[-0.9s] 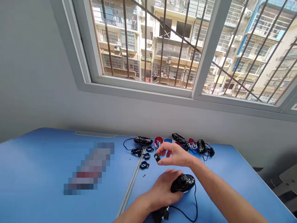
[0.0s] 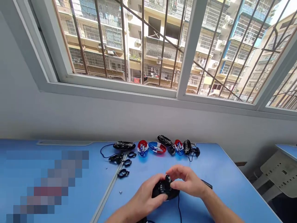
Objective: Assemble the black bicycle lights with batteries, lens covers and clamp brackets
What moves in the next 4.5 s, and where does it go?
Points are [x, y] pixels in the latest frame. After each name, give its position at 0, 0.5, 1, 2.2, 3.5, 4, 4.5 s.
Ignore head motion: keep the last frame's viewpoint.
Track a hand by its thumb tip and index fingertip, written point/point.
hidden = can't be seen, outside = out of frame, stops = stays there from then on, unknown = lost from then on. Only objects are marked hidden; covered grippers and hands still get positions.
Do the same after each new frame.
right hand: [170, 187]/[167, 175] [174, 180]/[170, 177] [173, 183]/[164, 179] [169, 184]/[161, 181] [130, 197]/[127, 199] [105, 202]/[98, 219] [139, 182]/[131, 187]

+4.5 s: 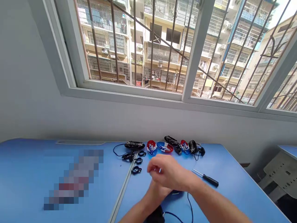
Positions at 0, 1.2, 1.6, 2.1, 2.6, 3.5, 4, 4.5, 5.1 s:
right hand: [155, 175]/[148, 179] [181, 171]/[180, 175] [181, 171]/[177, 172] [182, 169]/[178, 171] [184, 174]/[177, 170] [185, 175]/[175, 170] [192, 167]/[185, 164] [187, 175]/[177, 171] [186, 175]/[176, 172]

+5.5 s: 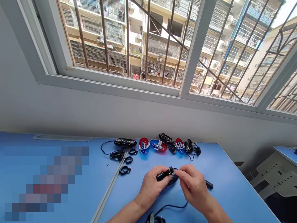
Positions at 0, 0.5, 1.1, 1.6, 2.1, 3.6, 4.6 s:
black-handled screwdriver: [208, 184] [201, 180] [187, 167] [183, 157] [180, 156] [171, 157] [172, 155]
right hand: [183, 175]/[174, 173] [211, 191]/[205, 182] [195, 161]/[192, 157] [192, 158]/[190, 153] [185, 161]/[184, 155] [181, 162]/[174, 151] [172, 160]/[170, 154]

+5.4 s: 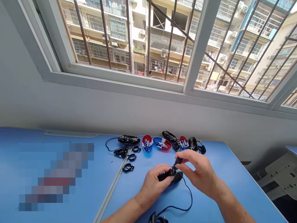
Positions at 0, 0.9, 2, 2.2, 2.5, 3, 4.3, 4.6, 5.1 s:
right hand: [180, 163]/[176, 159] [178, 165]/[170, 160] [180, 161]/[173, 154] [174, 165]/[173, 162] [175, 160]/[172, 150] [181, 161]/[172, 152] [179, 166]/[170, 159] [177, 167]/[172, 165] [175, 166]/[175, 166]

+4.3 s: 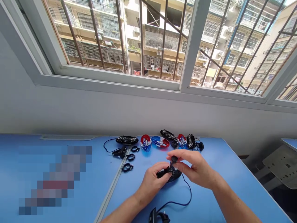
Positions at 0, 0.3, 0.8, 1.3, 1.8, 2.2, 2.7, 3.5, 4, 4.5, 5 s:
right hand: [176, 163]/[166, 157] [173, 164]/[169, 162] [172, 163]/[172, 163] [173, 166]/[168, 163] [171, 163]/[170, 165] [172, 160]/[173, 160] [175, 161]/[166, 152] [178, 158]/[169, 153] [177, 156]/[172, 155] [173, 161]/[169, 156] [174, 162]/[168, 161]

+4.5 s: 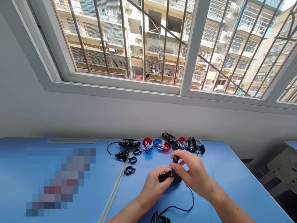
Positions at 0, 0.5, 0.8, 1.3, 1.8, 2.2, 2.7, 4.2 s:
black oval bicycle light with cable: [171, 178] [171, 178] [171, 178] [171, 177] [172, 179] [172, 179] [170, 177] [167, 168]
black ring clamp bracket: [173, 173] [173, 173] [173, 173] [173, 171] [173, 172] [173, 173] [171, 171] [164, 158]
black-handled screwdriver: [175, 160] [174, 163] [174, 163] [175, 160] [177, 163] [190, 164] [195, 160] [182, 183]
left hand: [173, 177]/[175, 177] [172, 176]/[176, 176] [172, 177]/[176, 176] [173, 177]/[175, 177] [172, 177]/[175, 176] [172, 177]/[174, 176] [168, 177]/[172, 172] [167, 176]/[168, 162]
right hand: [174, 163]/[170, 158] [175, 164]/[169, 163] [175, 164]/[170, 164] [176, 162]/[172, 162] [177, 165]/[174, 163] [194, 160]/[194, 156] [199, 157]/[200, 157] [187, 190]/[184, 186]

